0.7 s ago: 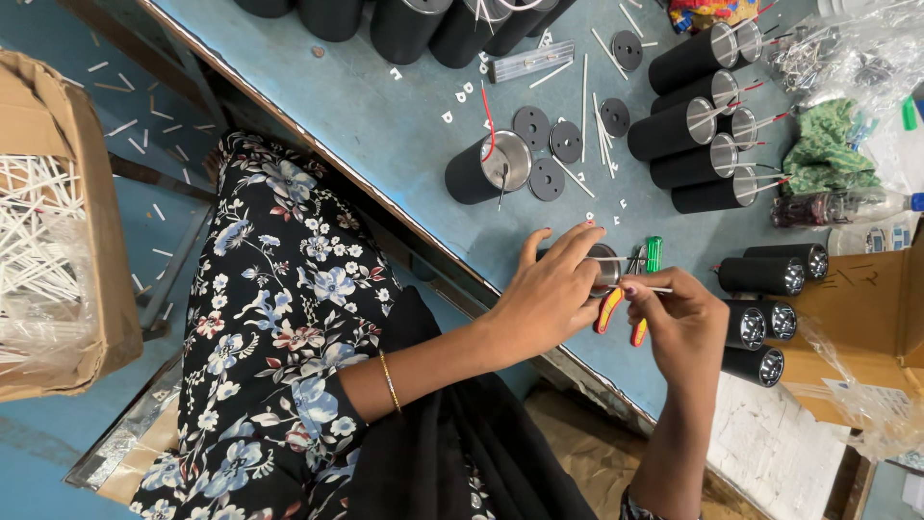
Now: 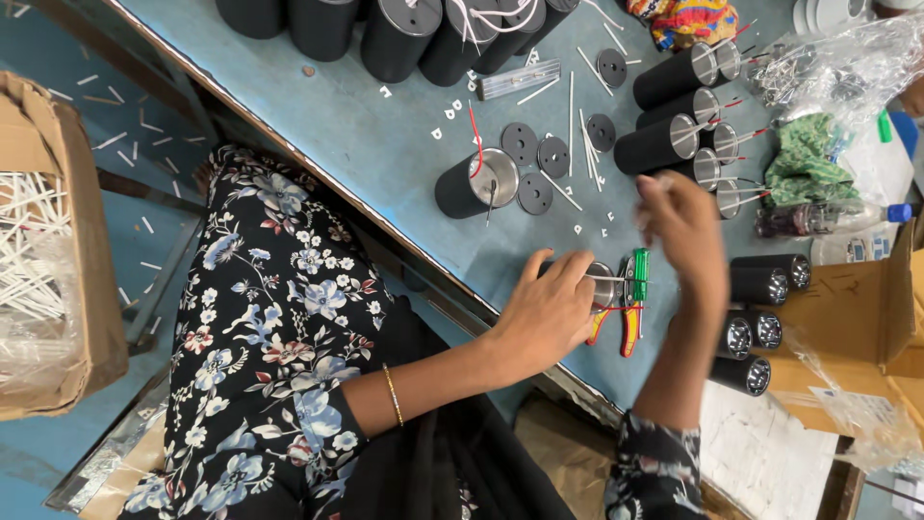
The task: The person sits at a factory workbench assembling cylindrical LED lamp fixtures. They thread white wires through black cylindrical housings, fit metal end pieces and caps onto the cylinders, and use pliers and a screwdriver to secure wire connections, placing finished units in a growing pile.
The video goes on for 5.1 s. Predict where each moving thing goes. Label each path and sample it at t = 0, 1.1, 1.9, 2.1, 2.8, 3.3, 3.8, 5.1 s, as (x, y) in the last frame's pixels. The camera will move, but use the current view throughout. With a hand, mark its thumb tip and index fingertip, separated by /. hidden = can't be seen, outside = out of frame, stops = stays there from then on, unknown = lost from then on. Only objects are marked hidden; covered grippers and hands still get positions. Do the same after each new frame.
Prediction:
thin white wire sleeve: (664, 185) (711, 257) (712, 299) (712, 299) (697, 311) (686, 315) (675, 299) (656, 287)
left hand: (587, 317)/(580, 291) (614, 301)/(616, 293) (626, 303)/(637, 298) (626, 302)/(636, 297) (626, 307)/(635, 300) (605, 307)/(602, 300) (600, 290)/(596, 297) (606, 297)/(601, 294)
right hand: (654, 183)/(644, 190) (707, 271)/(694, 264) (697, 301)/(697, 297) (697, 300)/(697, 298) (672, 306)/(678, 299) (665, 308)/(666, 295) (643, 283)/(649, 309) (640, 298)/(636, 283)

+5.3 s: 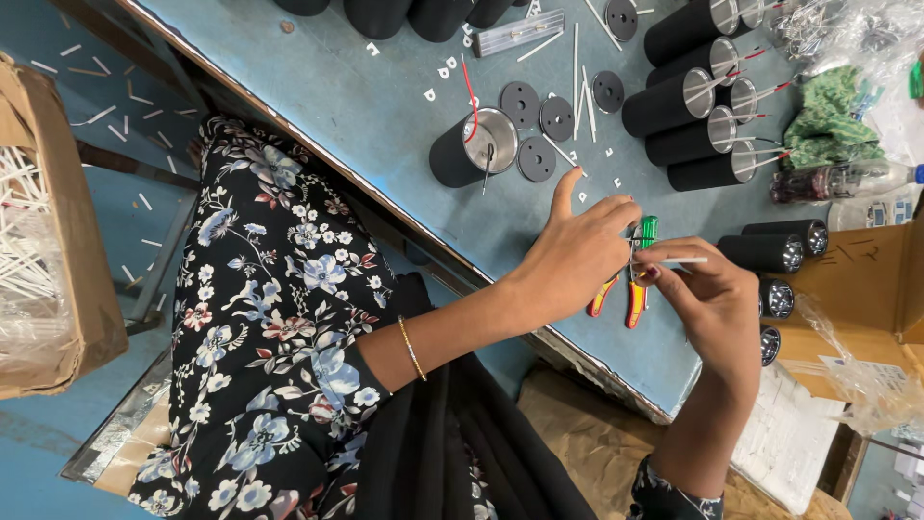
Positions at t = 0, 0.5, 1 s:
right hand: (651, 269)/(647, 252) (641, 249)/(644, 266) (645, 269)/(641, 253)

